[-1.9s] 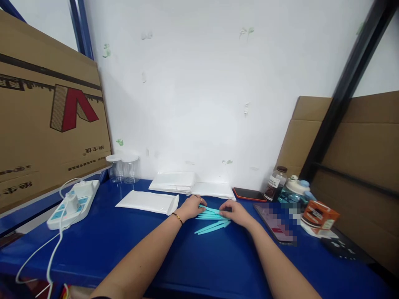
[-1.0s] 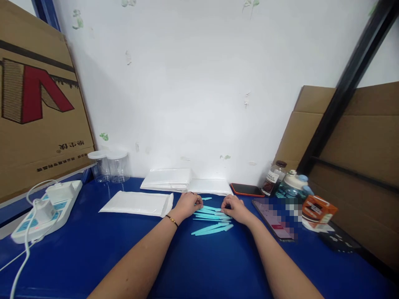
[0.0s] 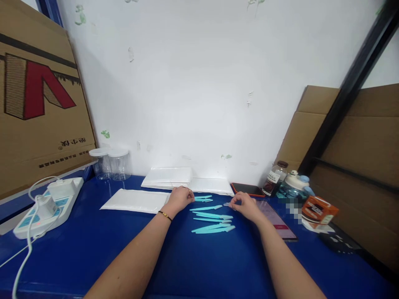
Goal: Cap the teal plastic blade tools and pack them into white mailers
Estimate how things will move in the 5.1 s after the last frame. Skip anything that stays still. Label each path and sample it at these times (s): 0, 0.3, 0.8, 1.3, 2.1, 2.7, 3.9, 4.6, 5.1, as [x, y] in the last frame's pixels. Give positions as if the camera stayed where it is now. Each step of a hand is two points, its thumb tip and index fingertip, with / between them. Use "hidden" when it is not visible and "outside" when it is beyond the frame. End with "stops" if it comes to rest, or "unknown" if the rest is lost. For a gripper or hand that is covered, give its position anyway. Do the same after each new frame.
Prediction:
bunch of teal plastic blade tools: [213, 221] [213, 221] [213, 221] [213, 221] [213, 221] [212, 219] [209, 212] [200, 203] [200, 203]
left hand: [194, 199]/[194, 200] [202, 207]/[200, 205] [201, 204]/[199, 206] [206, 213]/[204, 208] [202, 206]/[200, 206] [206, 213]/[205, 209] [209, 213]/[207, 213] [208, 218]/[206, 215] [192, 201]/[193, 198]
right hand: [229, 205]/[232, 205] [222, 206]/[220, 204] [221, 206]/[223, 207] [222, 214]/[224, 214] [219, 207]/[220, 209] [225, 218]/[227, 218] [224, 220]/[226, 220] [222, 230]/[222, 226] [232, 210]/[233, 208]

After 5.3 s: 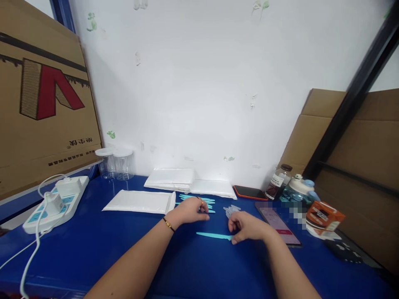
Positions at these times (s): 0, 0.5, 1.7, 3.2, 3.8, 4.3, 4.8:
left hand: [208, 219]/[207, 214] [209, 221]/[210, 223] [196, 215]/[197, 215] [201, 212]/[203, 207] [202, 207]/[200, 212] [208, 209]/[203, 215] [207, 211]/[203, 205]
right hand: [233, 242]/[232, 233] [227, 225]/[227, 226] [226, 220]/[225, 219] [236, 212]/[234, 214] [231, 220]/[229, 220] [227, 218]/[224, 219] [234, 209]/[230, 209]

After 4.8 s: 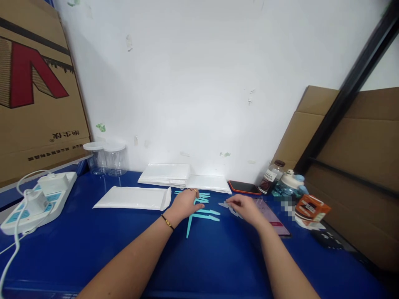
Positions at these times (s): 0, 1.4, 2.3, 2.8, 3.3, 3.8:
clear plastic blade caps: [229, 208] [229, 208] [229, 208] [222, 205] [220, 205] hidden
left hand: [203, 207]/[199, 200] [211, 207]/[209, 210] [195, 202]/[196, 198] [197, 199]/[195, 202] [198, 207]/[196, 207] [204, 208]/[201, 208]
right hand: [230, 204]/[226, 204] [219, 204]/[217, 206] [237, 217]/[237, 215] [225, 207]/[224, 207] [222, 206]/[223, 207] [218, 211]/[218, 211]

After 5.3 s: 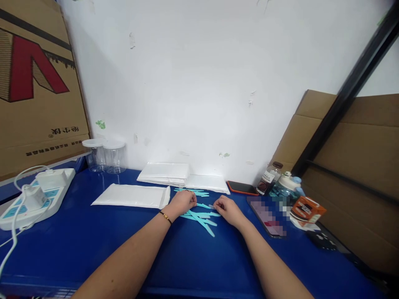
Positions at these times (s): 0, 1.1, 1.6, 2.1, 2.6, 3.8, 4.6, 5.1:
left hand: [196, 204]/[195, 205] [194, 197]/[194, 201] [202, 206]/[202, 206] [193, 200]/[193, 203] [198, 204]/[199, 208] [195, 200]/[194, 204] [196, 200]/[195, 204] [192, 194]/[194, 193]
right hand: [216, 205]/[214, 209] [224, 204]/[223, 207] [217, 205]/[214, 207] [233, 208]/[234, 209] [221, 209]/[218, 210] [223, 209]/[221, 208] [220, 207]/[216, 207] [233, 197]/[229, 195]

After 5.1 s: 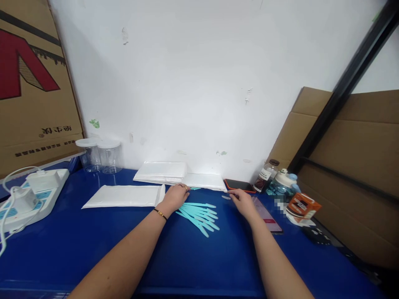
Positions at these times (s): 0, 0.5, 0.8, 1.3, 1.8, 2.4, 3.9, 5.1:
bunch of teal plastic blade tools: [199, 215] [199, 215] [199, 215] [199, 215] [199, 215] [203, 216] [193, 199] [220, 194]
clear plastic blade caps: [226, 198] [221, 200] [220, 199] [216, 200] [212, 202] hidden hidden hidden
left hand: [189, 193]/[191, 192] [188, 197]/[192, 198] [190, 197]/[193, 200] [191, 197]/[195, 200] [192, 198]/[196, 201] [199, 211]/[200, 195] [204, 200]/[204, 197] [144, 213]/[151, 188]
right hand: [230, 195]/[226, 193] [223, 204]/[221, 201] [225, 203]/[218, 201] [219, 201]/[213, 201] [216, 203]/[211, 204] [213, 204]/[208, 203] [191, 184]/[187, 188] [219, 177]/[217, 179]

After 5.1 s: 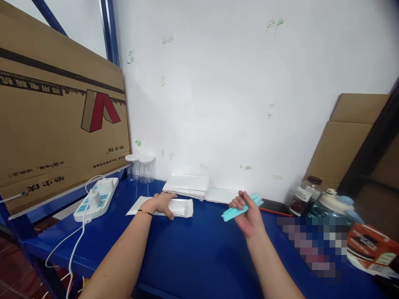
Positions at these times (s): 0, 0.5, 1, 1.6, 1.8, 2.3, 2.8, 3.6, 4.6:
bunch of teal plastic blade tools: [243, 208] [246, 198] [221, 183] hidden hidden hidden hidden hidden hidden
white bubble mailer: [161, 207] [214, 204] [211, 198] [214, 219] [219, 244] [224, 269] [230, 293] [232, 194] [240, 194]
white bubble mailer: [187, 183] [187, 183] [187, 183] [187, 183] [187, 183] [187, 183] [187, 183] [187, 183] [202, 210]
left hand: [172, 221]/[178, 198] [224, 218]/[221, 201] [227, 198]/[210, 181] [207, 190]/[209, 184] [213, 196]/[216, 183] [227, 211]/[227, 190] [224, 230]/[224, 204] [215, 194]/[226, 186] [207, 208]/[211, 193]
right hand: [242, 191]/[241, 194] [240, 186]/[232, 184] [217, 170]/[217, 164] [227, 189]/[223, 179] [238, 200]/[229, 196] [232, 215]/[234, 220] [247, 242]/[240, 244] [258, 198]/[250, 193] [228, 196]/[223, 194]

